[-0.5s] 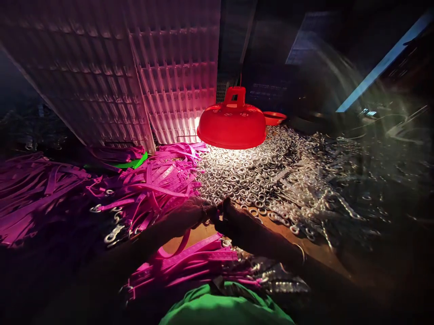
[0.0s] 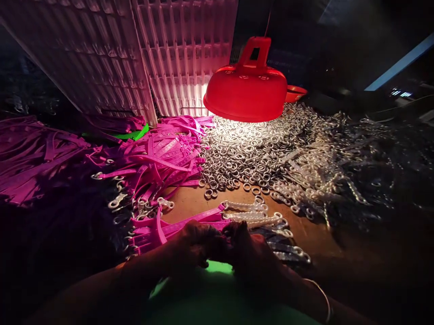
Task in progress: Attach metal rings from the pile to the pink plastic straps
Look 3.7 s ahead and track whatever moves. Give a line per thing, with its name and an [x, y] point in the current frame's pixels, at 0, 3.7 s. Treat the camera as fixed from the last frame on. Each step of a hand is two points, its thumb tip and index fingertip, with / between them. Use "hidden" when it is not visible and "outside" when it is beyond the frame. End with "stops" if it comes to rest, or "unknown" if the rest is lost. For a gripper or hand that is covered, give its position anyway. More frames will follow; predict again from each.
left hand: [227, 243]/[223, 255] [194, 185]/[197, 190]
right hand: [227, 248]/[222, 238] [226, 138]/[223, 137]

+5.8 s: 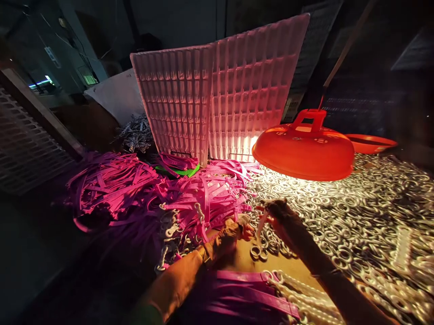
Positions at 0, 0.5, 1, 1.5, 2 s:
pink plastic strap: [204, 234] [209, 232] [211, 237] [206, 239] [204, 272]
metal ring: [262, 208] [263, 216] [261, 226] [269, 263] [271, 313]
left hand: [245, 219]/[248, 231] [250, 223]/[247, 232] [260, 234]/[253, 243] [273, 257]/[257, 267] [275, 314]/outside
right hand: [269, 204]/[268, 205] [264, 216]/[265, 223] [260, 226]/[266, 232] [270, 284]/[265, 267] outside

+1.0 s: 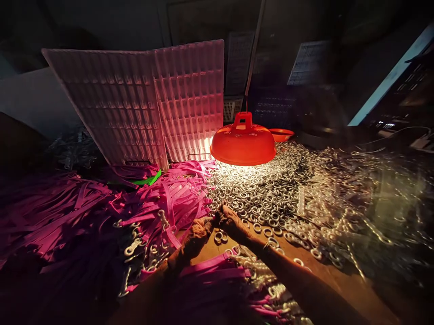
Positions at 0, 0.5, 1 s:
pink plastic strap: [174, 239] [167, 242] [170, 276]
metal ring: [217, 214] [223, 243] [230, 284]
left hand: [215, 221]/[212, 231] [222, 237]/[213, 250] [227, 282]/[227, 309]
right hand: [216, 214]/[221, 218] [226, 260]/[221, 247] [229, 307]/[231, 300]

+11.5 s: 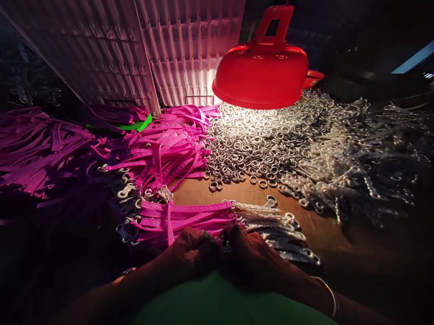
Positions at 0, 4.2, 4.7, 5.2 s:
metal ring: hidden hidden [231, 124] [223, 145]
left hand: [221, 242]/[215, 262] [212, 176]/[211, 184] unknown
right hand: [229, 241]/[225, 251] [248, 127]/[244, 126] [236, 131]/[228, 129] [226, 140]/[220, 149]

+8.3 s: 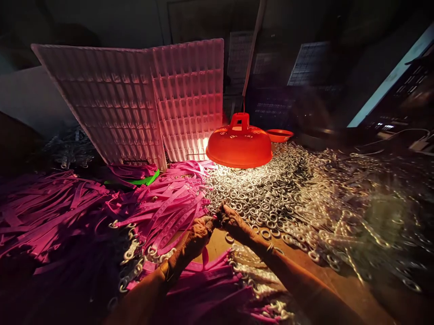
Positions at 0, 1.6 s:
pink plastic strap: [205, 256] [178, 284]
left hand: [216, 221]/[214, 230] [237, 311]/outside

